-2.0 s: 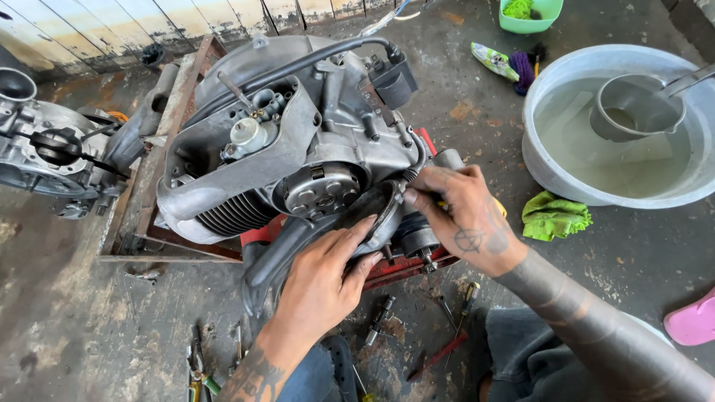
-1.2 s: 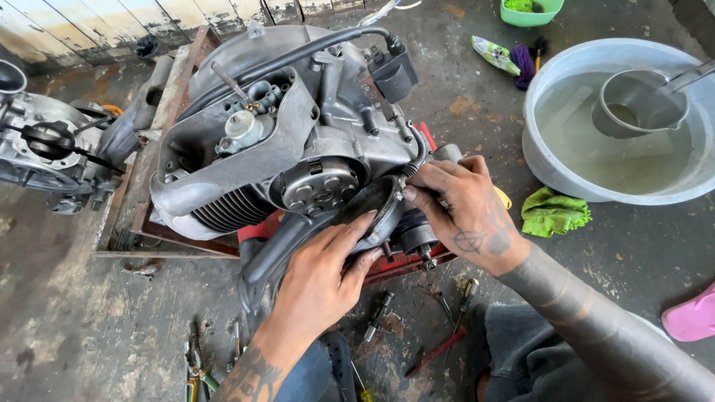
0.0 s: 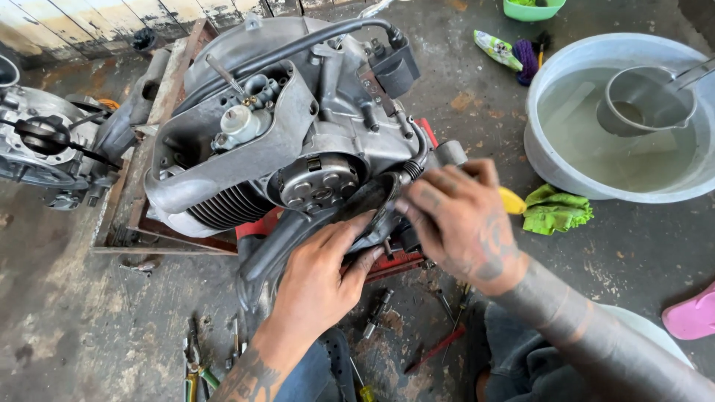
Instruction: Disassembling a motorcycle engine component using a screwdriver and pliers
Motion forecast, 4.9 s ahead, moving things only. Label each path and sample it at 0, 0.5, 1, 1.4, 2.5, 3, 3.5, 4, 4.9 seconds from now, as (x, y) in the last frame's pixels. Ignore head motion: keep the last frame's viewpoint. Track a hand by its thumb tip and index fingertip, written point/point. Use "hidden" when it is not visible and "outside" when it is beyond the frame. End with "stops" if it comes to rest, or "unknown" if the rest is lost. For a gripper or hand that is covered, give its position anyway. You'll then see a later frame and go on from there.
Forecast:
round metal clutch cover with lever arm: (374, 211) (373, 210) (370, 208) (369, 207) (370, 212) (366, 212) (359, 211) (372, 215) (363, 210)
yellow utility knife: (504, 199) (514, 198) (500, 219) (489, 241) hidden hidden (477, 178) (481, 211) (472, 224)
left hand: (372, 255)/(372, 218) (373, 254)/(372, 220) (370, 257)/(370, 216) (365, 256)/(366, 216) (372, 253)/(359, 216) (368, 244)/(352, 222) (352, 249)/(330, 222) (362, 271)/(334, 250) (343, 253)/(323, 216)
right hand: (394, 202)/(410, 208) (403, 199)/(416, 200) (386, 220)/(396, 214) (391, 232)/(394, 216) (450, 176)/(448, 177) (433, 177)/(432, 175) (449, 170)/(447, 167) (499, 150)/(463, 113) (490, 154)/(452, 132)

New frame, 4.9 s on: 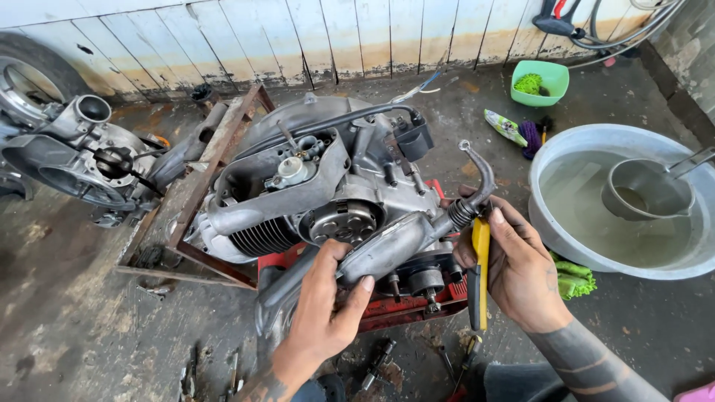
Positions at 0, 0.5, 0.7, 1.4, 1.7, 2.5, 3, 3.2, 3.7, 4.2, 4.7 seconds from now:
round metal clutch cover with lever arm: (387, 248) (380, 255) (382, 255) (388, 256) (392, 268) (391, 271) (384, 247) (386, 250) (384, 255) (363, 234) (374, 259)
yellow utility knife: (479, 271) (475, 284) (477, 285) (480, 283) (483, 286) (483, 288) (481, 302) (478, 306) (463, 314) (492, 267) hidden
left hand: (366, 283)/(352, 250) (340, 286)/(356, 260) (366, 286)/(360, 262) (388, 297)/(366, 273) (392, 300)/(373, 264) (384, 297)/(368, 236) (381, 291)/(363, 263) (378, 292)/(362, 262) (377, 294)/(371, 274) (335, 265)/(330, 221) (350, 287)/(333, 278)
right hand: (497, 214)/(466, 193) (493, 227)/(462, 202) (497, 228)/(465, 201) (504, 236)/(470, 204) (508, 236)/(472, 203) (506, 245)/(479, 214) (502, 265)/(475, 220) (494, 272)/(466, 229) (462, 307)/(436, 272) (477, 224)/(472, 222) (449, 229)/(446, 231)

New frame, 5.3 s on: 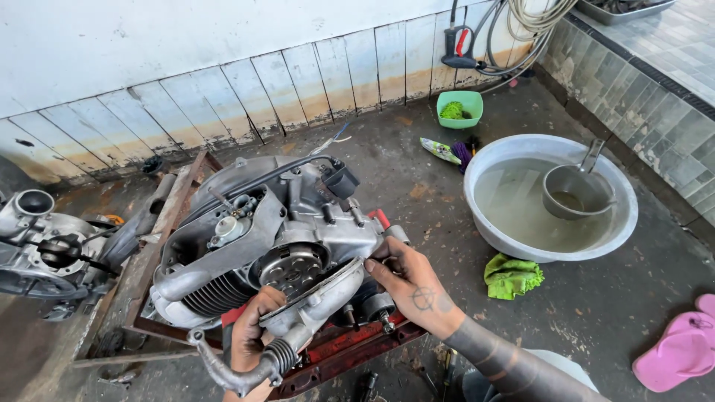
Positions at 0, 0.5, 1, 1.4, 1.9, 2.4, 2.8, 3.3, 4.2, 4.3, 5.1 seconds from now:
round metal clutch cover with lever arm: (320, 298) (325, 303) (316, 310) (321, 311) (325, 308) (317, 311) (307, 303) (301, 312) (294, 306) (292, 309) (373, 343)
yellow utility knife: hidden hidden hidden hidden hidden hidden hidden hidden (378, 352) (383, 358) (410, 370)
left hand: (307, 332)/(281, 325) (319, 348)/(288, 335) (316, 351)/(284, 349) (322, 351)/(288, 350) (325, 357)/(298, 350) (314, 363)/(277, 350) (287, 349)/(262, 339) (288, 346)/(250, 343) (235, 303)/(262, 281) (234, 301)/(264, 278) (341, 344)/(359, 296)
right hand: (370, 266)/(371, 267) (376, 272)/(380, 272) (379, 279)/(381, 274) (378, 275)/(381, 272) (390, 265)/(391, 258) (386, 263)/(386, 256) (374, 281)/(376, 275) (370, 280)/(371, 279) (363, 304)/(360, 301) (361, 314)/(357, 311) (375, 389)/(368, 334)

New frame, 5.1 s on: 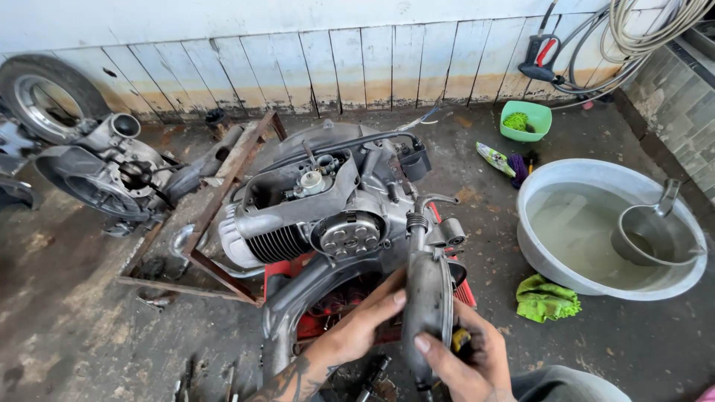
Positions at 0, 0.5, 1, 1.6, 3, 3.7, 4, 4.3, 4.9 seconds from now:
round metal clutch cover with lever arm: (428, 307) (415, 286) (398, 275) (350, 260) (355, 253) (381, 263) (386, 260) (394, 262) (400, 264)
yellow utility knife: (459, 339) (429, 339) (426, 300) (451, 311) (459, 276) (441, 275) (442, 277) (434, 279) (455, 284)
left hand: (404, 298)/(418, 265) (416, 358)/(398, 264) (385, 335)/(378, 260) (315, 305)/(323, 288) (335, 292)/(323, 239) (358, 301)/(359, 244) (367, 306)/(366, 248) (371, 309)/(377, 254) (377, 306)/(388, 256)
right hand: (423, 347)/(423, 299) (406, 304)/(404, 280) (392, 309)/(384, 267) (415, 315)/(413, 271) (433, 285)/(431, 246) (439, 290)/(438, 259) (440, 283)/(431, 267) (430, 289)/(425, 267) (440, 289)/(431, 275)

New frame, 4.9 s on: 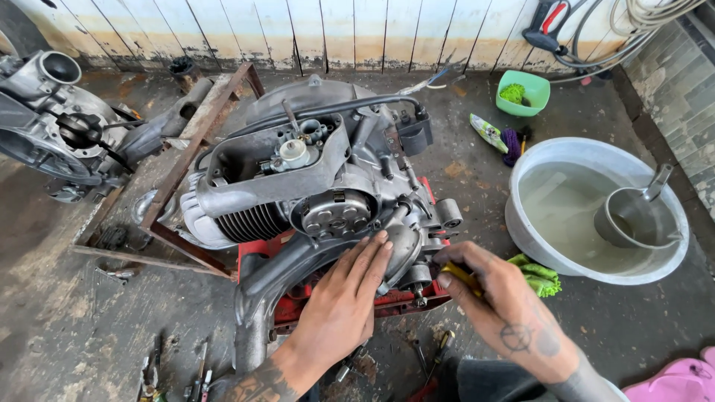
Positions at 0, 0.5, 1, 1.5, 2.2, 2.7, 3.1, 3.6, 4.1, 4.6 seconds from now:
round metal clutch cover with lever arm: (398, 251) (392, 256) (391, 256) (387, 259) (371, 259) (373, 261) (372, 262) (376, 264) (372, 264) (370, 267)
yellow utility knife: (463, 278) (468, 268) (478, 242) (454, 254) hidden hidden hidden hidden hidden (508, 261)
left hand: (369, 297)/(385, 242) (373, 302)/(379, 232) (373, 298)/(381, 234) (365, 306)/(377, 239) (351, 305)/(364, 242) (356, 307)/(366, 243) (353, 306)/(365, 246) stops
right hand: (444, 283)/(435, 266) (453, 277)/(446, 259) (470, 247)/(457, 238) (448, 240)/(441, 241) (440, 237)/(437, 233) (436, 233)/(435, 224) (436, 231)/(434, 225) (432, 233)/(430, 231) (428, 238)/(427, 230) (422, 245)/(422, 232)

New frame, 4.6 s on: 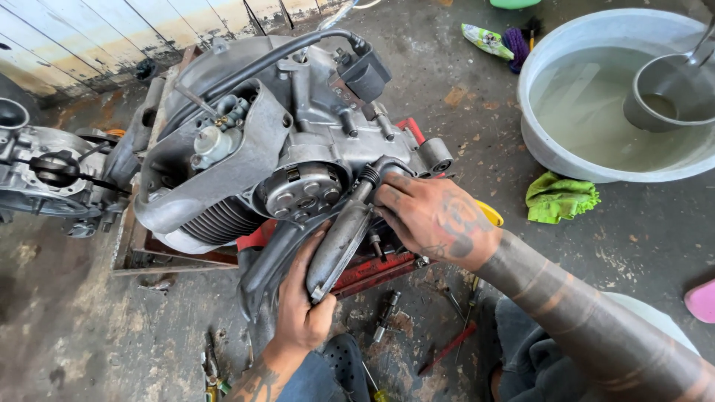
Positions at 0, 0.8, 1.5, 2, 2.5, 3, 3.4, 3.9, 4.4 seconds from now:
yellow utility knife: (483, 211) hidden hidden (497, 215) (401, 228) (500, 214) (504, 211) (418, 207) (408, 217)
right hand: (385, 215)/(382, 201) (371, 220)/(379, 219) (404, 217)/(399, 205) (404, 220)/(389, 208) (394, 242)/(385, 236) (406, 217)/(398, 208) (403, 219)/(393, 205) (398, 219)/(392, 210) (394, 230)/(384, 222)

